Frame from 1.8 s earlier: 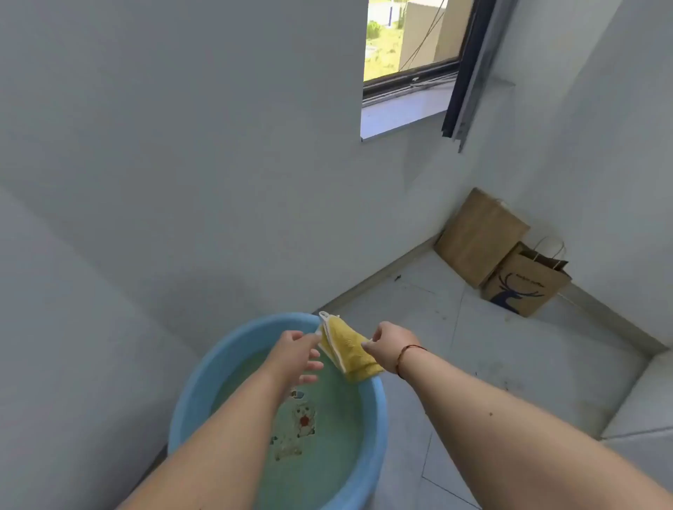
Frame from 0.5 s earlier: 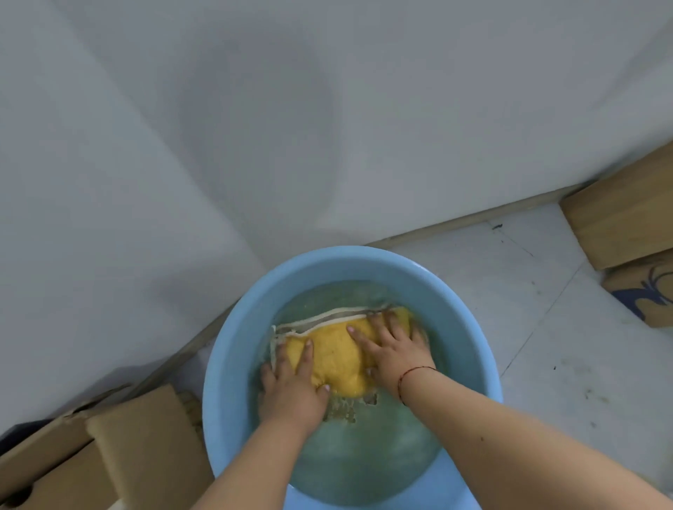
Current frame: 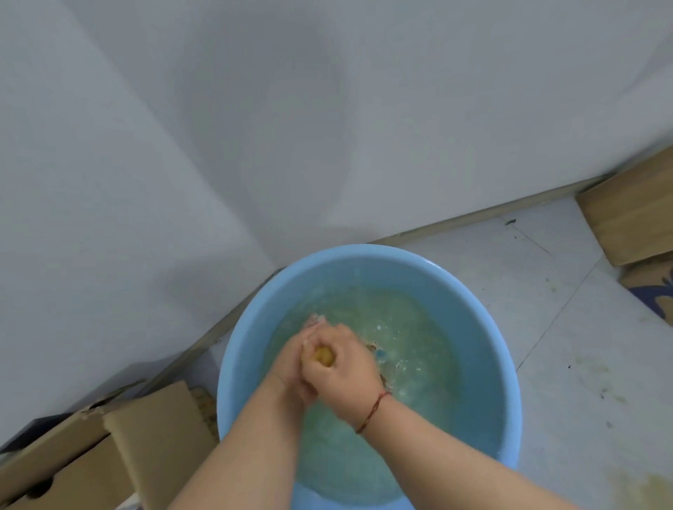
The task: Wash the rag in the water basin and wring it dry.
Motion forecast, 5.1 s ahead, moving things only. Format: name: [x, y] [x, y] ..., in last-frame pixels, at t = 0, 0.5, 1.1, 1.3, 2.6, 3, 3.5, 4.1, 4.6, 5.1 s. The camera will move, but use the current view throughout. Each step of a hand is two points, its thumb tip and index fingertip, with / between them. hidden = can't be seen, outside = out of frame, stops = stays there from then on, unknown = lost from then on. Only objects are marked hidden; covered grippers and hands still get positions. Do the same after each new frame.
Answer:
yellow rag with white trim: [325, 355] [354, 351] [382, 313] [380, 306] [361, 352] [367, 339] [376, 318] [369, 349] [370, 332] [393, 321]
left hand: [325, 317]/[339, 334] [312, 308]/[331, 319] [391, 357]/[379, 330] [377, 310]/[377, 298] [350, 296]/[348, 322] [336, 268]/[362, 260] [377, 280]/[362, 287] [352, 325]/[350, 324] [372, 291]/[370, 303] [364, 315]/[370, 272]
right hand: [302, 361]/[307, 362] [377, 314]/[385, 332] [407, 311]/[393, 300] [411, 335]/[388, 311] [377, 360]/[372, 334] unknown

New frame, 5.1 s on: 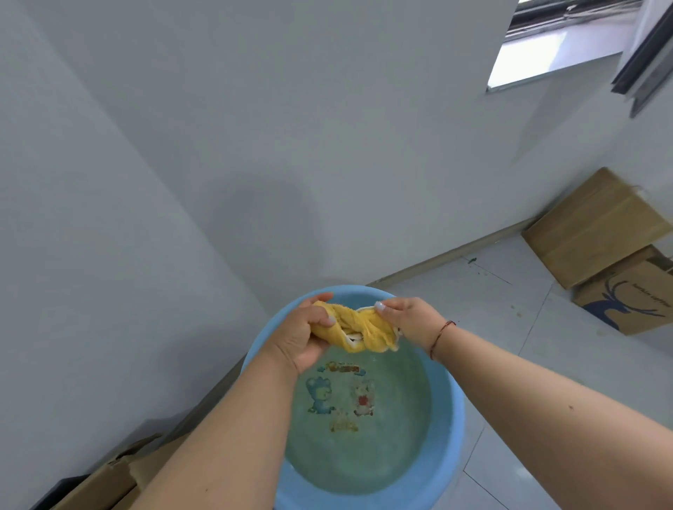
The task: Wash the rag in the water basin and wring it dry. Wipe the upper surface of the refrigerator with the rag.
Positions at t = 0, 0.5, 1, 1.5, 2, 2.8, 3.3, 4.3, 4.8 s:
yellow rag with white trim: [355, 328] [389, 291] [384, 275] [432, 234] [559, 262] hidden hidden hidden hidden
left hand: [333, 323]/[337, 297] [381, 301]/[375, 291] [371, 221]/[400, 245] [420, 216]/[424, 210] [517, 229]/[489, 200] unknown
right hand: [374, 305]/[371, 320] [421, 223]/[381, 268] [390, 226]/[378, 254] [483, 175]/[483, 181] [617, 242]/[632, 251] unknown

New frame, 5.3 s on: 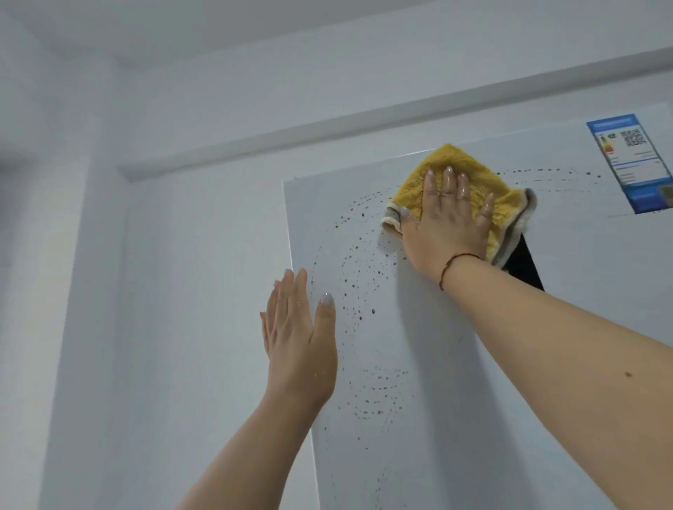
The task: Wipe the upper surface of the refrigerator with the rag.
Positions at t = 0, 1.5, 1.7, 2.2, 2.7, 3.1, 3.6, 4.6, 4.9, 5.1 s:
yellow rag with white trim: [459, 205] [396, 244] [385, 204] [476, 183] [667, 157] [650, 214] [462, 313] [410, 324] [361, 381] [359, 437]
left hand: [321, 294]/[301, 263] [332, 281]/[317, 253] [334, 276]/[318, 255] [418, 235]/[380, 210] [438, 237]/[392, 210] [428, 227]/[387, 204] [381, 222]/[373, 207] [339, 246]/[364, 250] [356, 272]/[360, 257] [365, 281]/[362, 257]
right hand: [406, 207]/[437, 170] [352, 273]/[352, 223] [343, 226]/[343, 187] [439, 201]/[435, 163] [616, 169]/[628, 132] [589, 214]/[629, 175] [446, 354]/[422, 306] [366, 362]/[383, 302] [326, 428]/[313, 367] [347, 490]/[314, 441]

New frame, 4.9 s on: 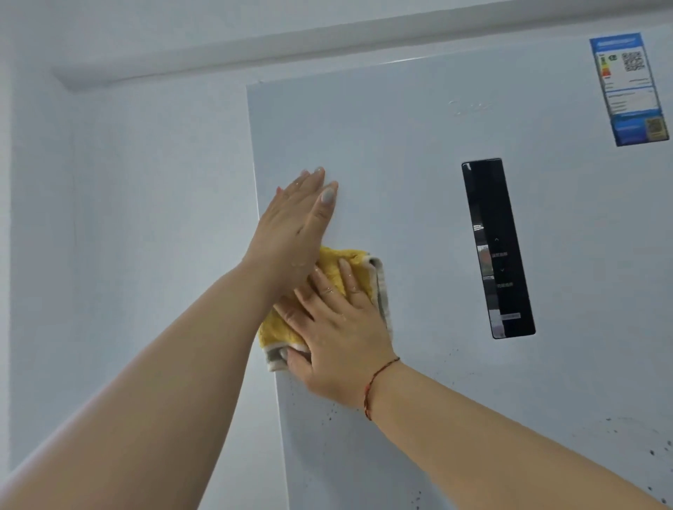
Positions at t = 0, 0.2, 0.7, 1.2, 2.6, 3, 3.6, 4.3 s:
yellow rag with white trim: [326, 303] [321, 354] [606, 271] [615, 334] [484, 431] [482, 457] outside [555, 424]
left hand: [325, 186]/[331, 176] [334, 198]/[334, 176] [334, 199]/[327, 177] [337, 192]/[329, 192] [401, 333]/[406, 368] [437, 340]/[418, 359] [474, 427]/[438, 413] [559, 345]/[567, 338]
right hand: [289, 345]/[277, 288] [307, 399]/[276, 357] [557, 298]/[563, 250] [552, 341]/[585, 299] [517, 364]/[442, 373] [558, 381]/[447, 379] [497, 434]/[546, 437] [647, 358]/[556, 371]

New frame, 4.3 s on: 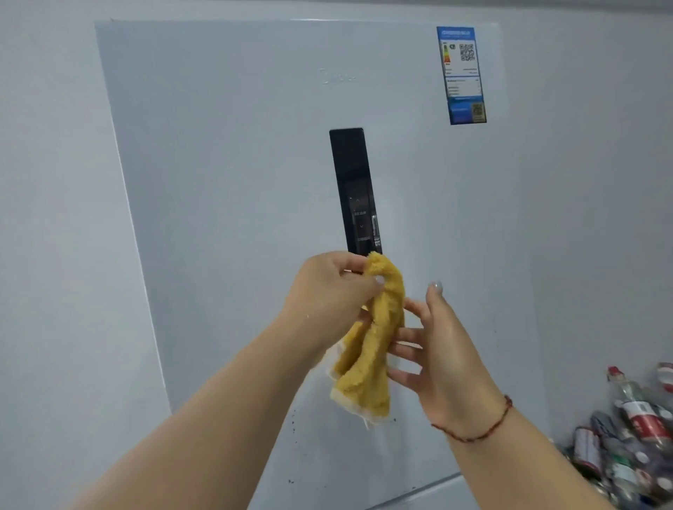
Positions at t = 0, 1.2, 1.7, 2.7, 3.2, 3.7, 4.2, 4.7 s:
yellow rag with white trim: [371, 334] [360, 144] [461, 64] [177, 54] [186, 200] [422, 220] [354, 330] [226, 434]
left hand: [378, 279]/[385, 273] [332, 178]/[301, 135] [338, 183]/[320, 144] [113, 102]/[124, 86] [138, 178]/[161, 154] [255, 255]/[259, 227] [190, 291]/[220, 273] [197, 341]/[226, 317]
right hand: [431, 282]/[382, 299] [327, 157]/[317, 118] [426, 66]/[443, 36] [128, 80]/[136, 14] [154, 259]/[133, 202] [392, 239]/[406, 194] [313, 336]/[353, 302] [187, 473]/[173, 422]

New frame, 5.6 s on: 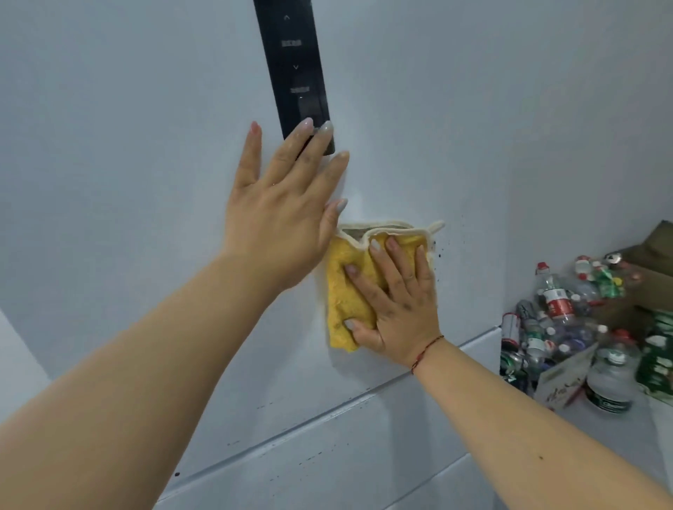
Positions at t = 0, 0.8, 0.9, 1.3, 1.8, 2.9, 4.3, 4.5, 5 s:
yellow rag with white trim: [379, 284] [407, 275] [444, 230] [481, 301] [307, 387] [191, 484] [466, 394] [397, 427] outside
left hand: [338, 194]/[333, 147] [327, 191]/[333, 140] [327, 193]/[333, 142] [330, 191]/[330, 147] [263, 214]/[270, 178] [229, 241]/[246, 204] [379, 392]/[379, 363] [352, 435]/[349, 397] outside
right hand: [345, 305]/[350, 253] [369, 288]/[397, 237] [408, 239]/[441, 191] [470, 293]/[504, 286] [270, 377]/[329, 354] [199, 503]/[191, 498] [479, 364]/[484, 386] [395, 384]/[347, 388] [194, 476]/outside

